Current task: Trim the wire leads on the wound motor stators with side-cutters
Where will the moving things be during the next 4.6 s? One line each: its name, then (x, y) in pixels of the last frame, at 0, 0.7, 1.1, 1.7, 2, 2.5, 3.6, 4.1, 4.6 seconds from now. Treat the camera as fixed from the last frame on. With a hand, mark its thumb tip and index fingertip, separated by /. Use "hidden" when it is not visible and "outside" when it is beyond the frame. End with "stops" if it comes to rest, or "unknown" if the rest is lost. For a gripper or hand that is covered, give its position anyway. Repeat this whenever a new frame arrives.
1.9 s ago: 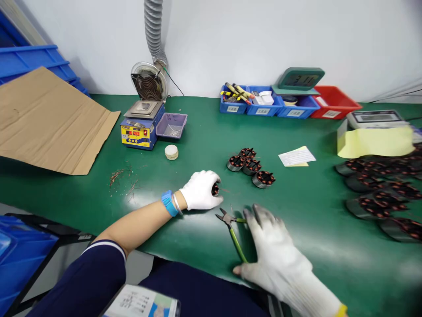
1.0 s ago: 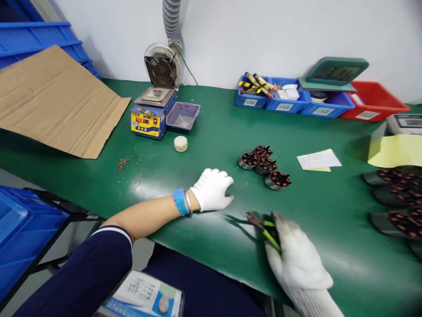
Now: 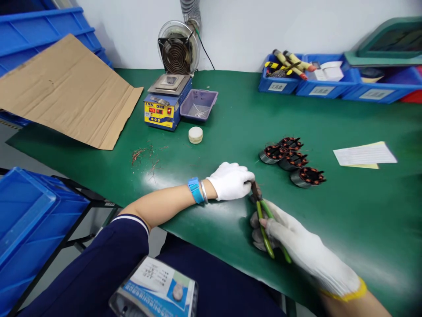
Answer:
green-handled side-cutters: (265, 220) (267, 226) (267, 226) (353, 256) (353, 239) stops
black copper-wound motor stator: (247, 185) (229, 179) (375, 233) outside outside hidden hidden hidden hidden
black copper-wound motor stator: (308, 177) (308, 177) (308, 177) (309, 175) (283, 193) (233, 195) stops
left hand: (249, 184)/(248, 185) (227, 162)/(225, 153) (230, 166)/(226, 154) (299, 194)/(298, 176) (291, 203)/(283, 193) (231, 208)/(242, 171) (232, 203)/(234, 163) (230, 206)/(234, 161) (231, 204)/(236, 165)
right hand: (256, 217)/(251, 209) (226, 189)/(231, 171) (336, 208)/(396, 203) (317, 249)/(324, 234) (325, 228)/(335, 209) (240, 227)/(242, 207) unknown

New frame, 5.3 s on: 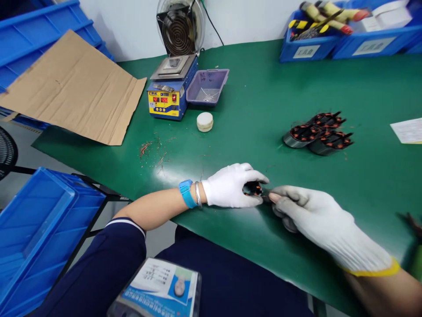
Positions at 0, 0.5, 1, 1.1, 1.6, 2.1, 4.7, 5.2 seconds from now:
green-handled side-cutters: (416, 242) (416, 242) (416, 242) (416, 242) (416, 242) (416, 242) (416, 242) (332, 232)
black copper-wound motor stator: (253, 189) (256, 195) (256, 194) (256, 194) (256, 198) (256, 194) (243, 186) (247, 182)
left hand: (259, 200)/(266, 186) (258, 197)/(259, 196) (258, 196)/(258, 196) (258, 195)/(258, 195) (262, 200)/(258, 200) (264, 199)/(261, 153) (247, 192)/(249, 181) (251, 181)/(248, 181)
right hand: (264, 197)/(269, 205) (273, 197)/(285, 206) (261, 195)/(279, 200) (257, 194)/(276, 209) (263, 207)/(274, 212) (262, 198)/(270, 208) unknown

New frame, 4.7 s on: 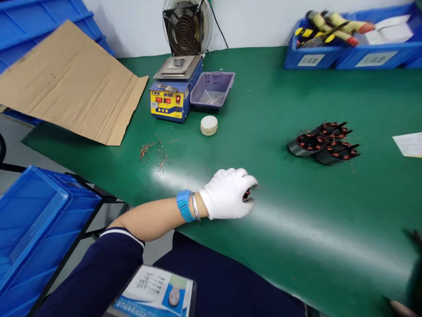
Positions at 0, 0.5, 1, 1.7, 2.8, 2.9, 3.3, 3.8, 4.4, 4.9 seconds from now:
green-handled side-cutters: (417, 242) (346, 239) (286, 237) (278, 216) (296, 232) (313, 237) outside stops
black copper-wound motor stator: (247, 194) (252, 189) (251, 188) (236, 190) hidden hidden hidden hidden hidden hidden
black copper-wound motor stator: (303, 144) (303, 144) (303, 144) (303, 144) (297, 138) (291, 138) (234, 156) (252, 194) (255, 197) (258, 202)
left hand: (252, 200)/(253, 188) (256, 188)/(252, 188) (257, 186)/(254, 186) (247, 162)/(241, 157) (306, 147)/(292, 142) (300, 145)/(288, 141) (249, 169)/(233, 155) (262, 205)/(256, 160) (259, 209)/(256, 156) (260, 212)/(261, 160)

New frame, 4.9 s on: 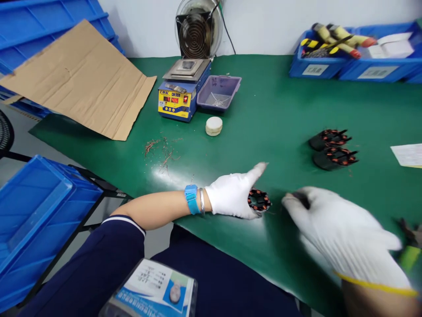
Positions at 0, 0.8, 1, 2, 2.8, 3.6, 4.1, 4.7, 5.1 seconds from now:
black copper-wound motor stator: (258, 201) (263, 203) (264, 207) (267, 207) stops
left hand: (261, 211)/(264, 161) (266, 215)/(276, 198) (262, 215)/(267, 207) (264, 211)/(268, 209) (263, 209)/(267, 209) (261, 210)/(268, 206) (262, 210)/(268, 207) (262, 208)/(267, 208) (262, 207)/(263, 209)
right hand: (282, 193)/(290, 200) (273, 213)/(278, 225) (273, 216)/(282, 229) (273, 207)/(279, 219) (279, 209)/(289, 218) unknown

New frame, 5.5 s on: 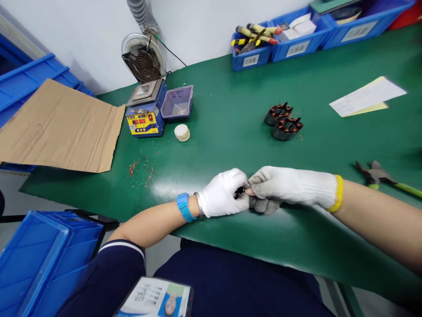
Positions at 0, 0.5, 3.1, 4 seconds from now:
green-handled side-cutters: (382, 180) (382, 180) (265, 214) (252, 201)
black copper-wound motor stator: (240, 191) (237, 191) (227, 180) (212, 184)
left hand: (244, 195)/(244, 193) (225, 164)/(228, 164) (231, 178)/(231, 178) (208, 159)/(203, 153)
right hand: (245, 202)/(257, 203) (246, 197)/(260, 207) (263, 226)/(249, 198) (251, 214)/(244, 191)

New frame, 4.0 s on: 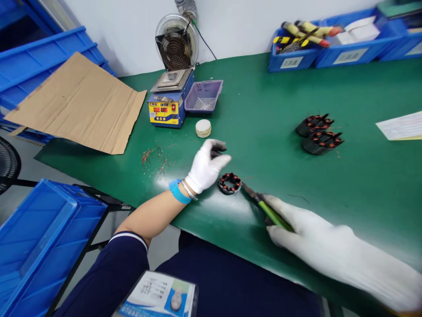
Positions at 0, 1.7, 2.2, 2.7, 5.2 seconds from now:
green-handled side-cutters: (269, 210) outside stops
black copper-wound motor stator: (322, 143) (244, 180) (246, 181) (249, 186) (249, 193)
left hand: (231, 158)/(225, 151) (254, 191)/(243, 156) (249, 194)/(245, 146) (249, 198)/(255, 151) (258, 208)/(262, 177)
right hand: (265, 222)/(259, 197) (265, 198)/(269, 198) (251, 173)/(245, 160) (285, 187)/(286, 176) (249, 196)/(267, 209)

